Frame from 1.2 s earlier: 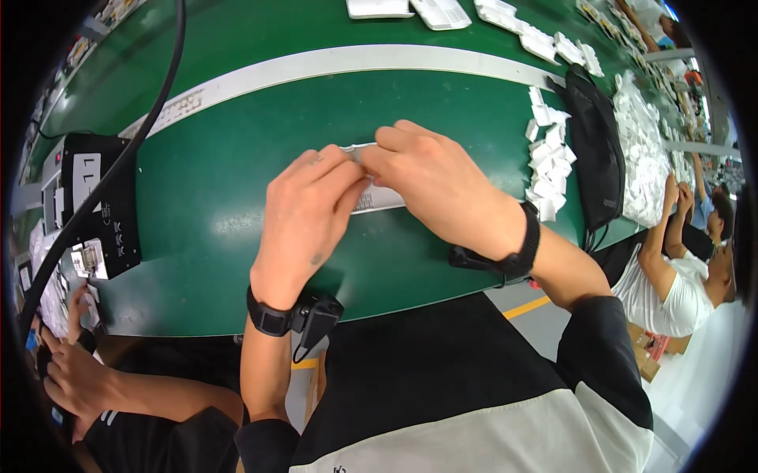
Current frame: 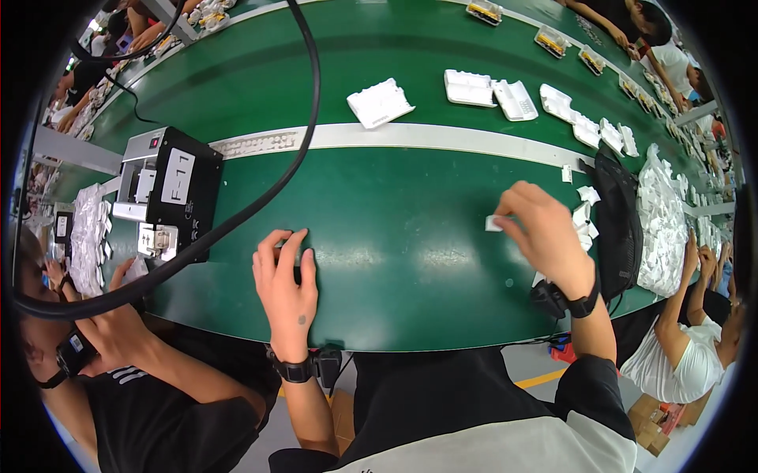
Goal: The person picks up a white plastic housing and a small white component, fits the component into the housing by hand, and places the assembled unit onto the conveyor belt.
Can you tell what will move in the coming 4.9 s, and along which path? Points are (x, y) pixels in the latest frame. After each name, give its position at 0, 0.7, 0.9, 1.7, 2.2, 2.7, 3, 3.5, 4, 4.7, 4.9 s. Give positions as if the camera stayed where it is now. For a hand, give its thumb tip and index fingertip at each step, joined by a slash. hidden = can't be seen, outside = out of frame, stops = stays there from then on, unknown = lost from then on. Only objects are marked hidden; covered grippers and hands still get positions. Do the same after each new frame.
white plastic housing: hidden hidden (133, 283) (133, 283) (133, 283) (133, 283) (133, 283) (229, 290) (396, 263) (368, 254) (377, 253)
small white component: (493, 222) (463, 217) (461, 216) (459, 217) (458, 217) (457, 218) (455, 217) (453, 225) (412, 257) (383, 244) (385, 240)
left hand: (305, 254)/(301, 234) (317, 256)/(310, 234) (316, 255)/(308, 236) (313, 254)/(305, 237) (311, 255)/(303, 236) (308, 257)/(302, 236) (263, 276)/(260, 249) (222, 305)/(217, 296) (387, 272)/(378, 269) (376, 265)/(367, 263) (379, 262)/(368, 259)
right hand: (503, 218)/(506, 211) (468, 218)/(476, 214) (465, 215)/(473, 211) (463, 216)/(470, 212) (462, 218)/(469, 213) (461, 218)/(468, 213) (460, 217)/(467, 213) (458, 225)/(460, 219) (426, 266)/(420, 261) (411, 253)/(410, 246) (411, 248)/(410, 242)

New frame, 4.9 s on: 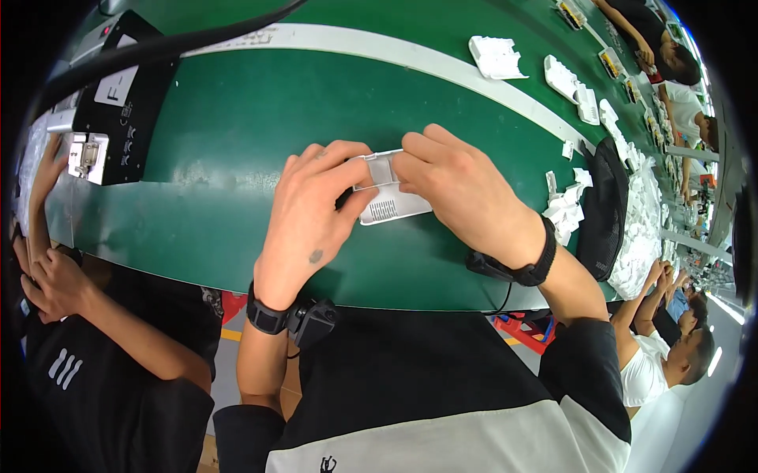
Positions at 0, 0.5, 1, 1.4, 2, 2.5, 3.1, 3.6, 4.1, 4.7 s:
white plastic housing: (391, 189) (425, 19) stops
white plastic housing: hidden hidden (45, 198) (60, 186) (76, 219) (347, 195) (373, 202) (326, 180) hidden hidden
small white component: hidden hidden hidden (508, 182) (480, 180) (458, 192) (368, 195) (409, 183) (426, 178) hidden
left hand: (367, 195)/(357, 189) (379, 131)/(340, 45) (232, 181)/(240, 163) (81, 180)/(63, 182) (86, 228)/(91, 228) (316, 199)/(299, 216) (348, 210)/(348, 204) (317, 196)/(312, 190) (120, 222)/(93, 209) (369, 83)/(376, 70)
right hand: (408, 185)/(411, 179) (544, 174)/(551, 153) (535, 162)/(534, 154) (499, 178)/(507, 158) (474, 190)/(489, 182) (461, 194)/(467, 187) (391, 216)/(380, 208) (423, 188)/(420, 176) (436, 179)/(437, 170) (359, 88)/(361, 82)

